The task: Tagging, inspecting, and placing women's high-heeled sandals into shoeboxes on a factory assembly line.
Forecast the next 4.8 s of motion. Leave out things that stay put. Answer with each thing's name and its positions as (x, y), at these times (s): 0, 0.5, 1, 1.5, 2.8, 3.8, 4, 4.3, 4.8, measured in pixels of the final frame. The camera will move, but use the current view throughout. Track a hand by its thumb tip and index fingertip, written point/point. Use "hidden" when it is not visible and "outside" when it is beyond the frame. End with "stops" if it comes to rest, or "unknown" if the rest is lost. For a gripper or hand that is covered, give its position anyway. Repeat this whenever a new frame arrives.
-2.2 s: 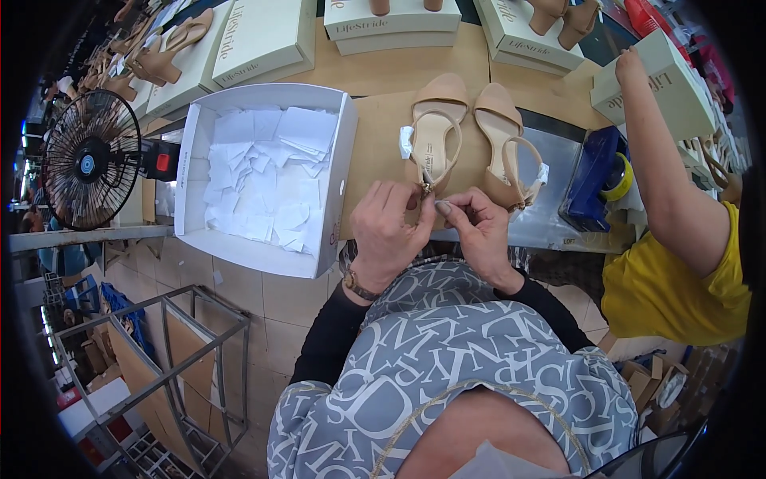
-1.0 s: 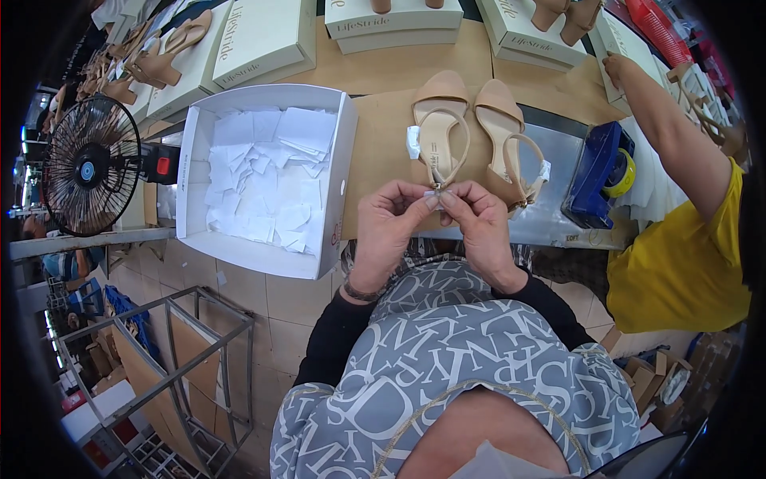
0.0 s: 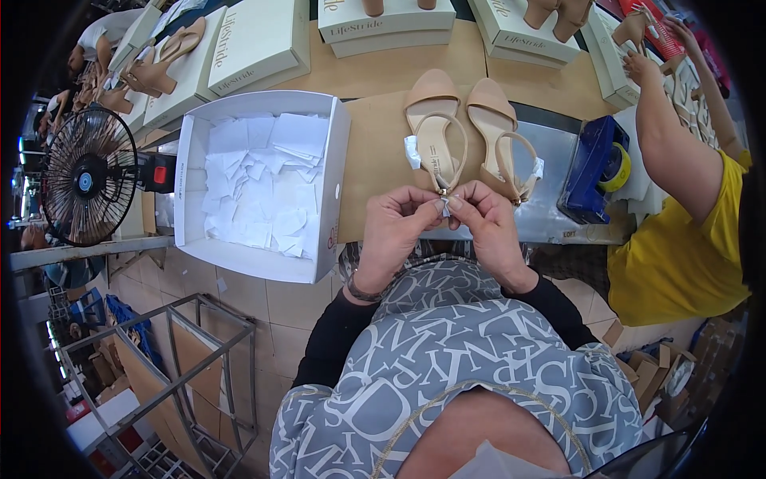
beige high-heeled sandal: (436, 129) (437, 129) (437, 129) (436, 130) (450, 131) (452, 132) (452, 132) (452, 132) (443, 132)
piece of clear tape: hidden hidden hidden hidden hidden (604, 200) (608, 202) (595, 219) (558, 241)
left hand: (439, 205)/(440, 202) (441, 204)/(442, 201) (442, 203)/(442, 201) (435, 200)/(439, 202) (446, 212)/(445, 209) (426, 214)/(427, 205) unknown
right hand: (452, 200)/(449, 206) (456, 205)/(453, 203) (455, 220)/(453, 204) (458, 223)/(455, 209) (455, 220)/(453, 218) (613, 209)/(600, 209) (611, 214)/(601, 216) (599, 222)/(589, 219) (564, 240)/(559, 244)

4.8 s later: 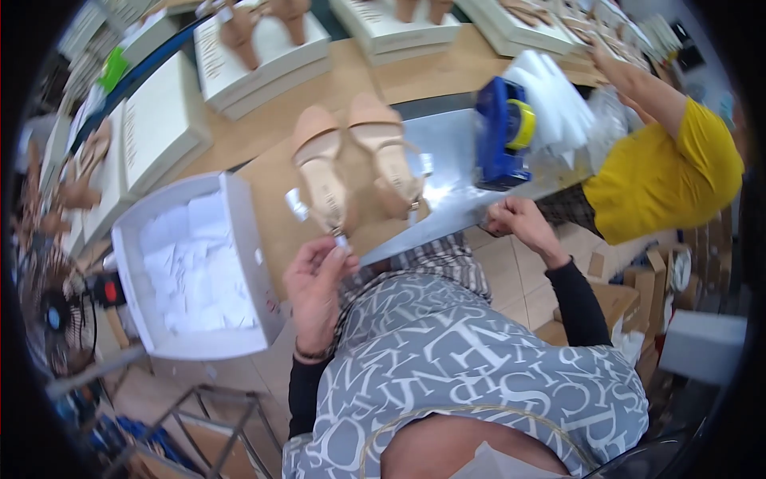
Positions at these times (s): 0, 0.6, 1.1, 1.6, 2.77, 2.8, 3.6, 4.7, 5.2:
piece of clear tape: (488, 217) (340, 230) (348, 233) (347, 237) hidden hidden hidden hidden hidden
left hand: (337, 250)/(336, 240) (346, 241)/(348, 230) (350, 239)/(353, 228) (340, 234)/(349, 231) (341, 243)/(333, 237) (342, 243)/(334, 238) (337, 240)/(341, 234) (360, 253)/(353, 242) (340, 242)/(348, 242)
right hand: (493, 213)/(490, 219) (378, 241)/(317, 200) (370, 238)/(336, 200) (361, 238)/(336, 201) (352, 233)/(353, 237) (352, 233)/(353, 237) (379, 287)/(369, 225) (364, 283)/(352, 266) (351, 255)/(356, 270)

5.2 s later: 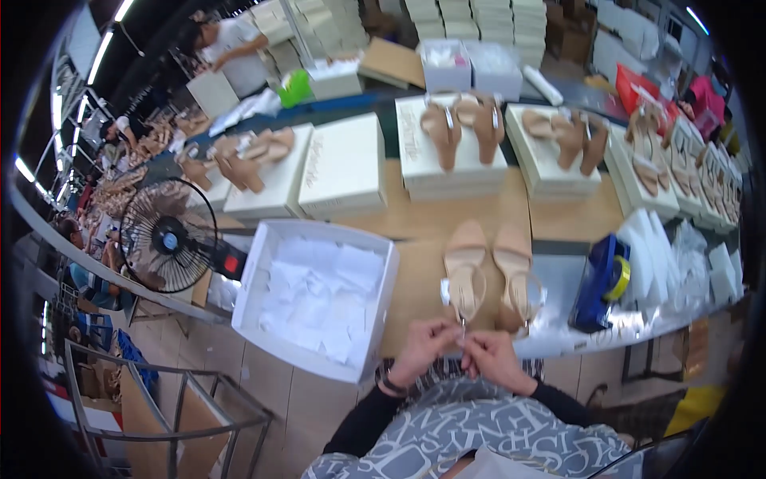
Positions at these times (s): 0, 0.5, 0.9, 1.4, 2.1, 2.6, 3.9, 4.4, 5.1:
beige high-heeled sandal: (464, 269) (462, 265) (462, 267) (463, 268) (461, 270) (461, 270) (461, 270) (461, 270) (411, 251)
beige high-heeled sandal: (515, 275) (515, 275) (515, 275) (515, 275) (515, 275) (515, 275) (515, 275) (515, 275) (482, 245)
small white paper slip: (462, 334) (458, 327) (456, 326) (457, 329) (458, 330) (458, 330) (458, 330) (458, 330) (396, 350)
left hand: (458, 330)/(462, 332) (456, 332)/(458, 325) (453, 331)/(453, 328) (452, 335)/(450, 326) (455, 347)/(446, 336) (449, 352)/(440, 341) (445, 349)/(436, 330) (471, 341)/(439, 297) (430, 319)/(398, 283)
right hand: (462, 341)/(459, 354) (465, 365)/(457, 356) (505, 403)/(484, 392) (527, 431)/(493, 425) (520, 430)/(482, 419) (494, 437)/(453, 415) (446, 414)/(431, 395) (569, 312)/(574, 286) (472, 312)/(491, 273)

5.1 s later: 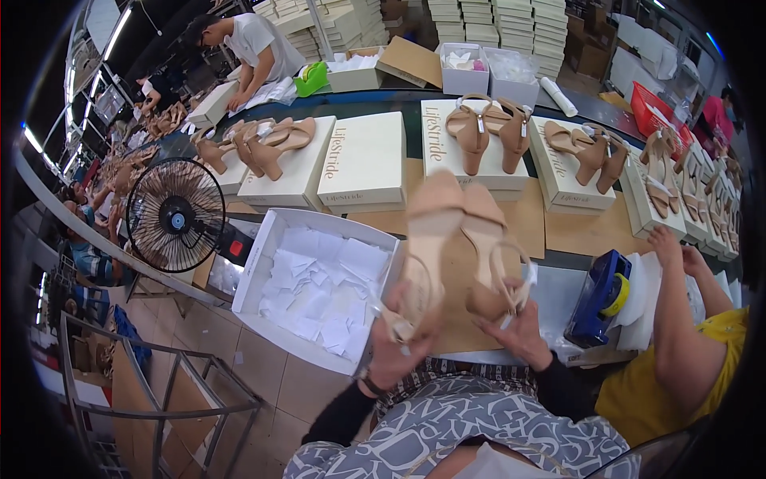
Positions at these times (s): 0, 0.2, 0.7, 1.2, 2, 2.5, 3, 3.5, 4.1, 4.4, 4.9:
beige high-heeled sandal: (424, 254) (349, 166) (347, 145) (360, 119) stops
beige high-heeled sandal: (492, 254) (429, 172) (380, 144) (394, 118) stops
beige high-heeled sandal: (251, 146) (251, 146) (251, 146) (251, 146) (251, 146) (246, 148) (260, 129) (253, 104) (461, 250) (461, 263) (469, 270)
beige high-heeled sandal: (281, 144) (281, 144) (281, 144) (281, 144) (281, 144) (275, 149) (290, 133) (292, 118) (523, 288) (512, 303) (512, 290)
small white paper slip: (405, 350) (326, 232) (318, 146) (302, 113) (302, 113) hidden hidden hidden hidden hidden hidden
cream LifeStride shoebox: (364, 160) (364, 160) (364, 160) (369, 163) (388, 140) stops
left hand: (436, 322)/(408, 284) (373, 226)/(339, 190) (352, 175)/(337, 157) (357, 196)/(344, 192) (283, 164)/(280, 160) (285, 163)/(266, 148) (281, 149)/(258, 140) (267, 151)/(233, 129) (477, 336)/(430, 287) (479, 343)/(471, 309) (493, 330)/(470, 309)
right hand: (477, 319)/(499, 282) (423, 235)/(442, 196) (368, 169)/(390, 138) (452, 276)/(466, 247) (452, 286)/(468, 250) (454, 289)/(473, 254) (448, 286)/(469, 254) (449, 285)/(468, 253) (497, 289)/(475, 289) (494, 298)/(475, 295) (502, 289)/(492, 286)

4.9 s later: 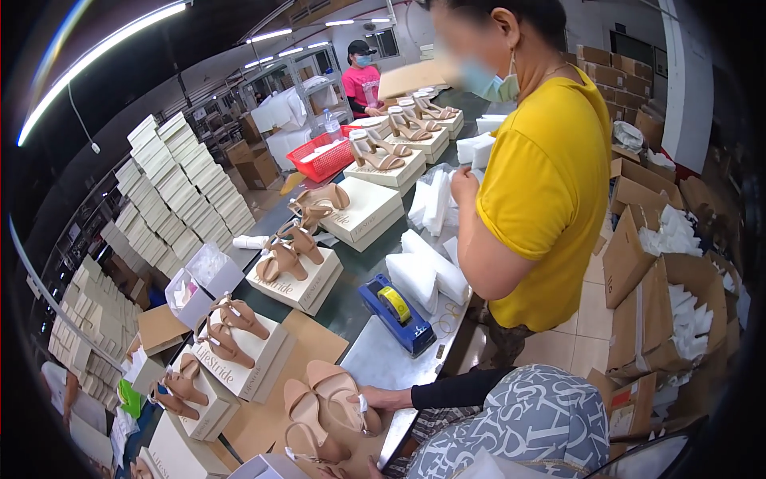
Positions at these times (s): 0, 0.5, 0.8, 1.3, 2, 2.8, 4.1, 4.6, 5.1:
beige high-heeled sandal: (341, 396) (343, 392) (346, 393) (342, 387) (342, 392) (349, 373) (325, 396) (334, 392) (353, 391)
left hand: (356, 429)/(319, 443) (347, 454)/outside (356, 457)/outside outside outside (453, 389)/(448, 368) (354, 449)/(313, 447) (370, 454)/(325, 459) (388, 466)/(348, 470)
right hand: (345, 399)/(344, 403) (349, 395)/(350, 401) (352, 398)/(353, 405) (377, 384)/(370, 379) (337, 425)/(331, 426) (398, 438)/(402, 442) (373, 426)/(362, 394) (386, 413)/(365, 383) (412, 420)/(392, 399)

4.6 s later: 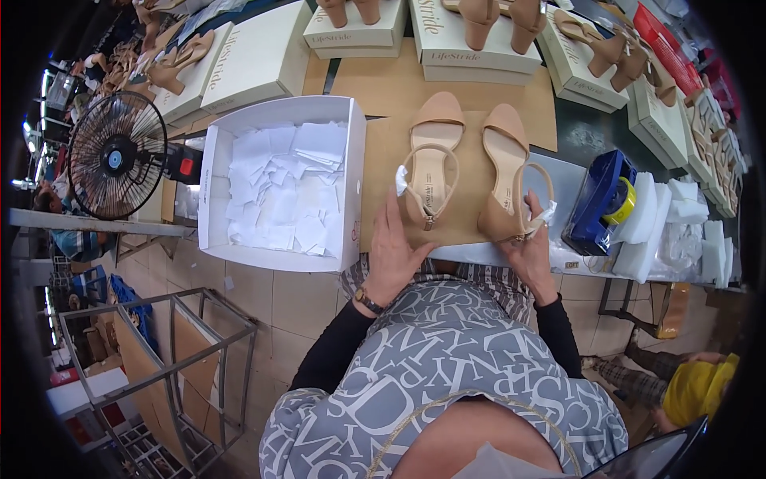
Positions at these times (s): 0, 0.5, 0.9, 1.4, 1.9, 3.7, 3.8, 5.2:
beige high-heeled sandal: (507, 170) (508, 186) (503, 185) (502, 176) stops
small white paper slip: hidden hidden hidden hidden (358, 229) (471, 280) (477, 279) (472, 274)
left hand: (434, 243)/(400, 194) (418, 260)/(393, 219) (279, 208)/(276, 201) (280, 199)/(271, 200) (340, 248)/(340, 240) (466, 281)/(468, 271) (465, 283)/(467, 273) (468, 276)/(480, 246)
right hand: (495, 237)/(523, 198) (487, 264)/(507, 232) (493, 246)/(519, 214) (493, 236)/(513, 205) (479, 303)/(481, 283) (484, 281)/(480, 281) (484, 281)/(480, 282) (486, 281)/(487, 268)

